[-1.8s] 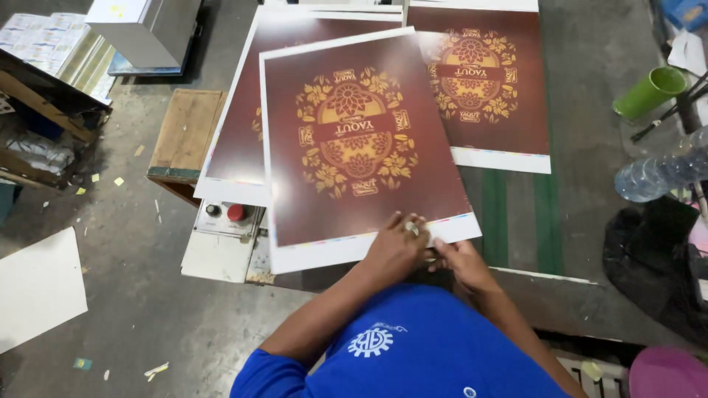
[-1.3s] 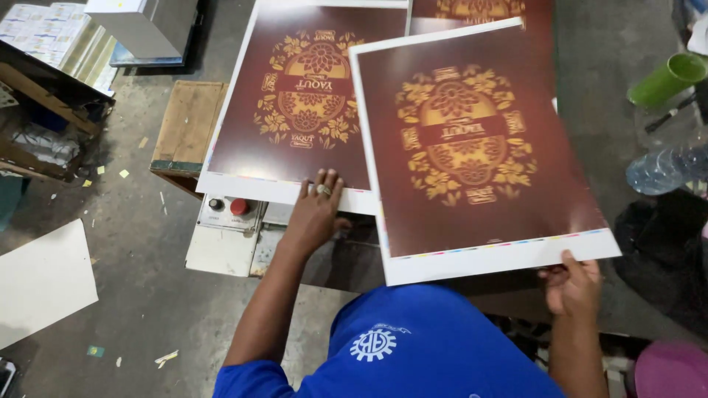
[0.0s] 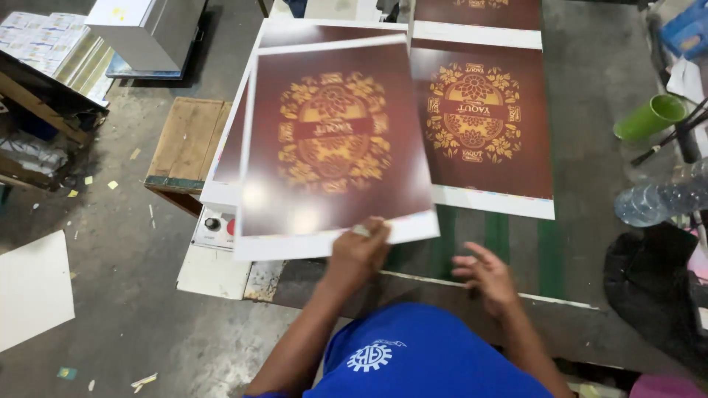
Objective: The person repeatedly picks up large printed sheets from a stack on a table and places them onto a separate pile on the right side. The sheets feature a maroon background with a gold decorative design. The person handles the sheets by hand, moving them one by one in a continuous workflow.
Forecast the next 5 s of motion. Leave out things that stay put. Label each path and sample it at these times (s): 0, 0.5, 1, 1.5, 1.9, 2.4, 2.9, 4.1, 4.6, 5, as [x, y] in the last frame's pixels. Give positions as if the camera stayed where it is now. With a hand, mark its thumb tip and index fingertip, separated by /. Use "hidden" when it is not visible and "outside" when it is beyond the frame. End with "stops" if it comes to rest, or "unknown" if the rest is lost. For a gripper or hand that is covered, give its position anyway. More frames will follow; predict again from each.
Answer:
maroon and gold printed sheet: [334, 138] [432, 156] [485, 194] [483, 180] [477, 128] [473, 92] [473, 92] hidden hidden hidden
maroon and gold printed sheet: [232, 138] [232, 138] [291, 130] [348, 131] [318, 131] [344, 165] [473, 157] [474, 118] [471, 71] [468, 14]
maroon and gold printed sheet: hidden hidden hidden hidden hidden [246, 134] [246, 134] [309, 126] [302, 120] [329, 126]
left hand: [385, 244]/[386, 227] [363, 224]/[364, 208] [332, 212]/[329, 199] [342, 227]/[341, 210] [316, 209]/[324, 196] [421, 269]/[418, 245] [342, 254]/[330, 206] [313, 213]/[316, 200] [311, 215]/[313, 200] [377, 221]/[378, 202]
right hand: [470, 258]/[469, 244] [516, 254]/[517, 250] [561, 299]/[567, 289] [541, 287]/[545, 277] [537, 231]/[527, 232] [435, 253]/[423, 251] [557, 266]/[561, 257] [524, 197]/[525, 194] [520, 129]/[517, 128] [425, 225]/[418, 207]

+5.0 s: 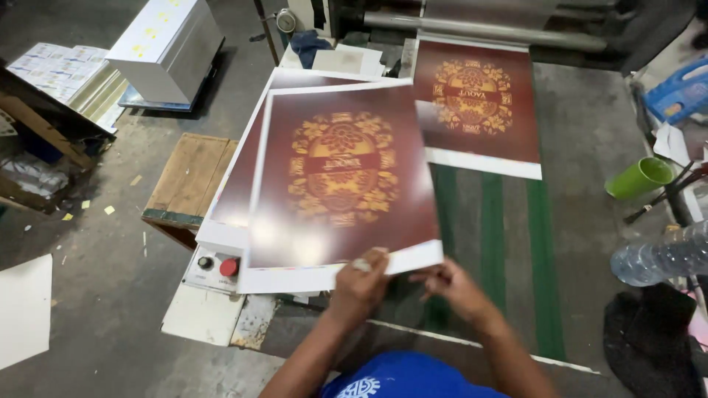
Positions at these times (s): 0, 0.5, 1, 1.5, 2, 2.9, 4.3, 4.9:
maroon and gold printed sheet: [343, 177] [385, 131] [493, 170] [475, 148] [472, 93] hidden hidden hidden
maroon and gold printed sheet: [238, 177] [238, 177] [238, 177] [338, 138] [343, 125] [495, 171] [479, 76] hidden
maroon and gold printed sheet: hidden hidden hidden hidden hidden [331, 146] [418, 166] [493, 205]
left hand: [383, 274]/[386, 256] [405, 278]/[404, 249] [336, 276]/[333, 245] [326, 261]/[325, 228] [322, 244]/[314, 238] [345, 261]/[331, 213] [398, 273]/[391, 242] [332, 254]/[326, 227]
right hand: [429, 279]/[422, 260] [443, 218]/[430, 211] [549, 252]/[552, 238] [535, 203]/[538, 193] [523, 152]/[549, 133] [536, 279]/[538, 273] [469, 266]/[470, 257] [524, 314]/[526, 310]

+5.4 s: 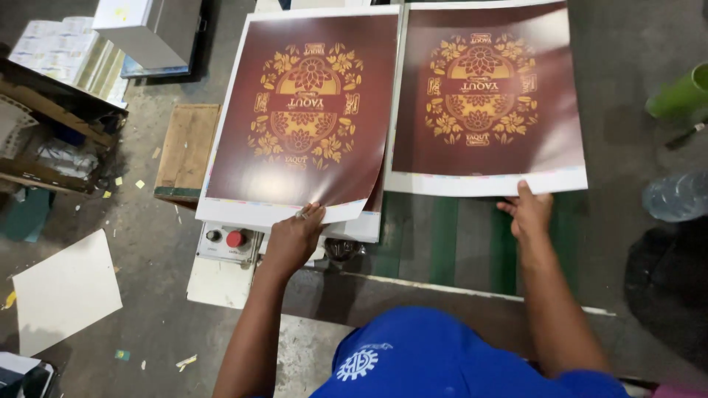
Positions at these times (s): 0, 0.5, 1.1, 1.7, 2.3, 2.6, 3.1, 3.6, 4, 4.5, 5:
maroon and gold printed sheet: [483, 97] [473, 18] [473, 18] hidden hidden hidden hidden hidden hidden hidden hidden
maroon and gold printed sheet: [303, 113] [301, 112] [427, 160] [498, 150] [484, 46] [467, 27] [467, 27] hidden hidden hidden hidden
maroon and gold printed sheet: hidden hidden [284, 122] [300, 117] [299, 110] [304, 103] [455, 192] [469, 219] [478, 179] stops
maroon and gold printed sheet: hidden hidden hidden hidden hidden [216, 127] [216, 127] [299, 142] [289, 155] [357, 237] [489, 250]
left hand: [319, 224]/[320, 210] [298, 211]/[300, 200] [367, 237]/[364, 219] [321, 222]/[320, 208] [307, 225]/[312, 213] [349, 229]/[351, 211] [341, 242]/[316, 203] [317, 237]/[315, 229] [303, 237]/[304, 229] [405, 298]/[405, 271] [328, 237]/[319, 209]
right hand: [522, 181]/[523, 176] [483, 173]/[488, 162] [503, 262]/[508, 255] [547, 255]/[552, 248] [528, 131]/[524, 129] [432, 223]/[434, 204] [533, 274]/[542, 261] [536, 257]/[544, 248] [522, 197]/[534, 190] [448, 267]/[446, 260] [572, 319]/[580, 307]

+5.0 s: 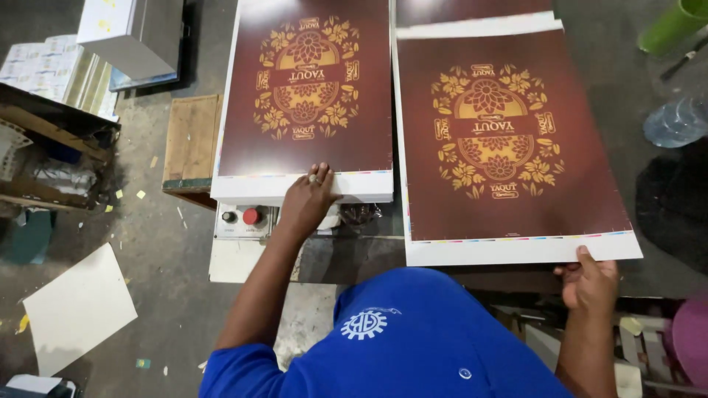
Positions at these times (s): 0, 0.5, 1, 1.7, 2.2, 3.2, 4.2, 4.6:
maroon and gold printed sheet: [496, 139] [487, 104] [461, 11] [461, 11] hidden hidden hidden hidden
maroon and gold printed sheet: [306, 86] [309, 91] [308, 80] [490, 132] [499, 136] [483, 25] hidden hidden
maroon and gold printed sheet: hidden hidden hidden [311, 87] [315, 90] [392, 120] [499, 131] [490, 88]
maroon and gold printed sheet: hidden hidden hidden hidden hidden [257, 85] [318, 91] [306, 91]
left hand: [339, 196]/[328, 170] [327, 182]/[323, 180] [319, 168]/[317, 160] [343, 196]/[331, 162] [316, 174]/[314, 171] [427, 234]/[424, 208] [329, 184]/[326, 176] [312, 176]/[313, 168]
right hand: [580, 247]/[586, 236] [550, 189]/[556, 183] [483, 203]/[480, 191] [557, 245]/[564, 235] [554, 239]/[559, 231] [463, 209]/[463, 204] [545, 222]/[550, 216] [531, 205]/[552, 193]

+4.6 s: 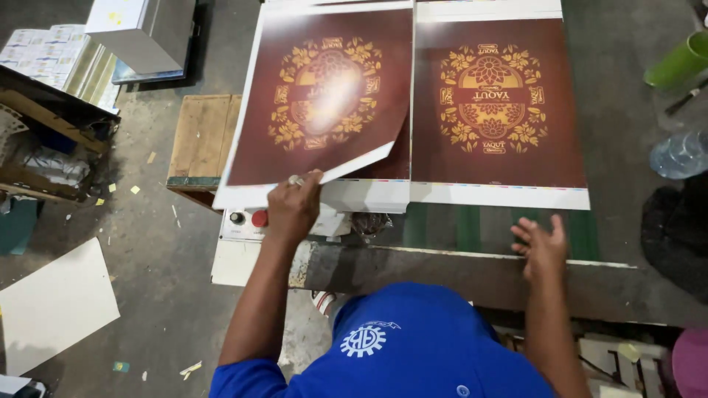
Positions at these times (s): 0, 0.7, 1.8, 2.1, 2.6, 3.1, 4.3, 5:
maroon and gold printed sheet: [323, 99] [469, 147] [506, 136] [518, 100] [518, 100] [518, 100] hidden hidden
maroon and gold printed sheet: hidden [311, 96] [323, 105] [335, 107] [427, 139] [510, 174] [521, 78] [521, 78]
maroon and gold printed sheet: hidden hidden hidden [236, 128] [236, 128] [317, 101] [397, 147] [517, 171]
left hand: [318, 182]/[319, 175] [356, 198]/[350, 173] [316, 196]/[316, 188] [348, 208]/[351, 189] [367, 210]/[368, 195] [311, 187]/[312, 177] [428, 253]/[426, 232] [343, 207]/[335, 175]
right hand: [529, 222]/[550, 212] [533, 245]/[540, 236] [541, 215]/[538, 211] [496, 233]/[496, 219] [500, 229]/[502, 223] [567, 278]/[569, 271] [444, 247]/[440, 231] [581, 271]/[583, 264]

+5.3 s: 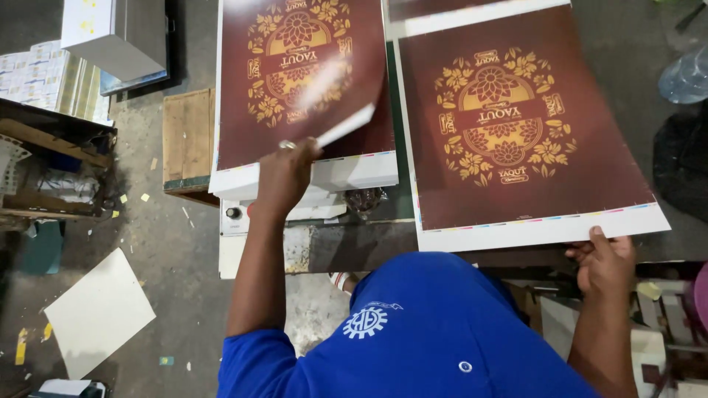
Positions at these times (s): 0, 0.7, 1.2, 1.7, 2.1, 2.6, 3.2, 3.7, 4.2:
maroon and gold printed sheet: [509, 124] [505, 38] [505, 38] hidden hidden hidden hidden hidden hidden
maroon and gold printed sheet: [299, 66] [321, 83] [374, 113] [496, 111] [508, 127] [488, 73] [510, 24] hidden hidden
maroon and gold printed sheet: hidden hidden [247, 87] [247, 87] [301, 71] [320, 89] [393, 110] [491, 117] [503, 119]
maroon and gold printed sheet: hidden hidden hidden hidden hidden hidden [281, 88] [281, 88] [294, 75]
left hand: [315, 151]/[313, 144] [344, 173]/[342, 162] [424, 201]/[416, 185] [353, 185]/[338, 140] [317, 153]/[320, 148] [358, 178]/[356, 167] [426, 202]/[421, 183] [348, 184]/[335, 151] [323, 145]/[321, 138]
right hand: [594, 226]/[598, 218] [539, 178]/[551, 169] [469, 195]/[466, 186] [586, 211]/[592, 197] [588, 229]/[594, 218] [556, 175]/[553, 167] [488, 202]/[481, 194] [587, 215]/[588, 205] [583, 222]/[586, 212]

